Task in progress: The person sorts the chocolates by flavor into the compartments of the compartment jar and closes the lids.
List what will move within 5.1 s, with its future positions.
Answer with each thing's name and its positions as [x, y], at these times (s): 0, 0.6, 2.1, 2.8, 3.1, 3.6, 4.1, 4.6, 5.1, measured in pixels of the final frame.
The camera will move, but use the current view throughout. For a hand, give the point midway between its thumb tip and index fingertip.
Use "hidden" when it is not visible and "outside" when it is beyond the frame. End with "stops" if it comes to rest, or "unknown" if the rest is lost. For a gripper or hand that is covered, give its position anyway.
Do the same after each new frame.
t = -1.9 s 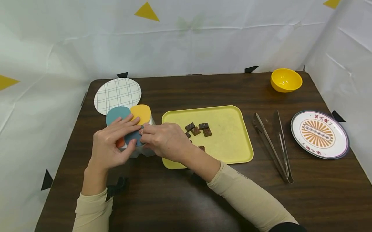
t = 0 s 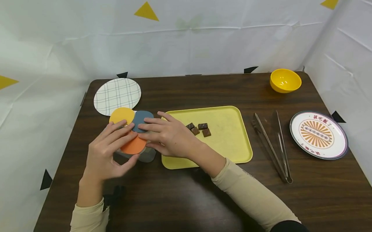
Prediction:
left hand: [141, 143] [142, 140] [145, 137] [144, 136] [144, 137] [145, 138] [143, 132] [140, 128] [141, 128]
right hand: [146, 140] [145, 144] [148, 141] [147, 141] [147, 140] [147, 138] [148, 128] [149, 124] [150, 128]

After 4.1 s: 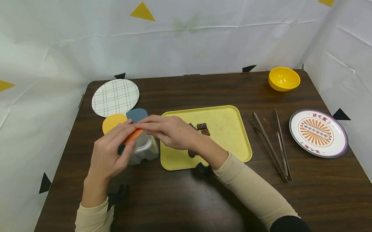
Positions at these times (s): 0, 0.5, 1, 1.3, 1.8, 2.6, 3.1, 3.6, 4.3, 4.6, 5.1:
metal tongs: [275, 146] [275, 146] [275, 146] [275, 146] [275, 146] [274, 144] [274, 144] [273, 143] [253, 140] [236, 146] [228, 147]
right hand: [146, 130] [146, 126] [148, 129] [158, 132] [224, 114] [271, 128] [268, 127] [268, 126] [238, 132] [221, 143] [213, 147]

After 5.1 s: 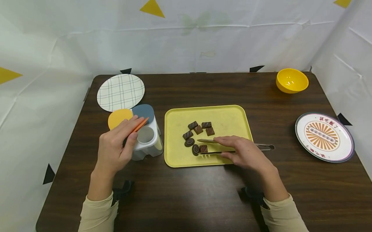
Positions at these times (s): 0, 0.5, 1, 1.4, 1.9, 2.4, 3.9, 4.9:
metal tongs: [234, 148] [233, 146] [235, 142] [237, 139] [226, 131] [207, 118] [177, 122] [219, 131]
square milk chocolate: [203, 149] [203, 148] [204, 144] [206, 142] [195, 137] [173, 130] hidden hidden
right hand: [217, 146] [217, 146] [218, 143] [219, 141] [209, 134] [189, 126] [165, 129] [210, 126]

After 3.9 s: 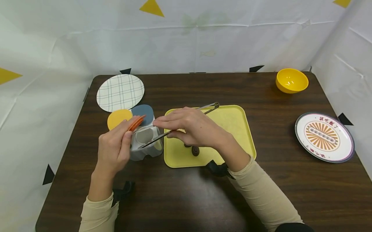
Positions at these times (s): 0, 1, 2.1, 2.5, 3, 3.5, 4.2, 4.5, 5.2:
metal tongs: [176, 123] [218, 131] [241, 139] [239, 139] [239, 138] [239, 137] [240, 136] [240, 136] [232, 130]
square milk chocolate: [210, 131] [210, 131] [210, 131] [210, 131] [210, 131] [208, 132] [211, 130] [211, 130] [198, 125]
right hand: [164, 130] [209, 126] [234, 138] [233, 139] [235, 139] [234, 137] [235, 136] [235, 136] [228, 130]

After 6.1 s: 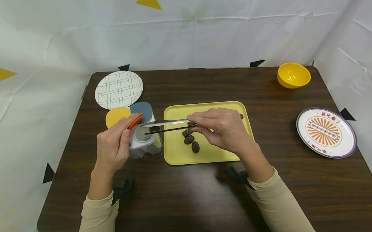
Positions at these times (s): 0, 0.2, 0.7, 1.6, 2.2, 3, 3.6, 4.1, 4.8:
metal tongs: [192, 124] [185, 124] [181, 126] [179, 126] [184, 128] [220, 130] [227, 132] stops
square milk chocolate: [155, 129] [149, 131] [145, 133] [144, 132] hidden hidden hidden hidden hidden
right hand: [192, 125] [187, 126] [182, 127] [181, 127] [186, 129] [216, 130] [224, 132] [221, 130] [222, 130]

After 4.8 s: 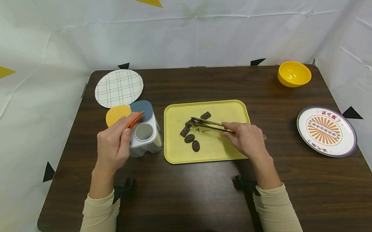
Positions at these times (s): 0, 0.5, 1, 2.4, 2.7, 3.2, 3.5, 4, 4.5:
metal tongs: [227, 129] [230, 129] [233, 125] [186, 127] [183, 128] [179, 129] [179, 129] [179, 130] [183, 130]
square milk chocolate: [201, 123] [204, 124] [202, 119] [150, 129] [146, 130] [144, 132] [143, 132] [145, 133] [147, 136]
right hand: [222, 129] [225, 129] [229, 125] [187, 128] [183, 128] [180, 129] [180, 130] [181, 130] [183, 131]

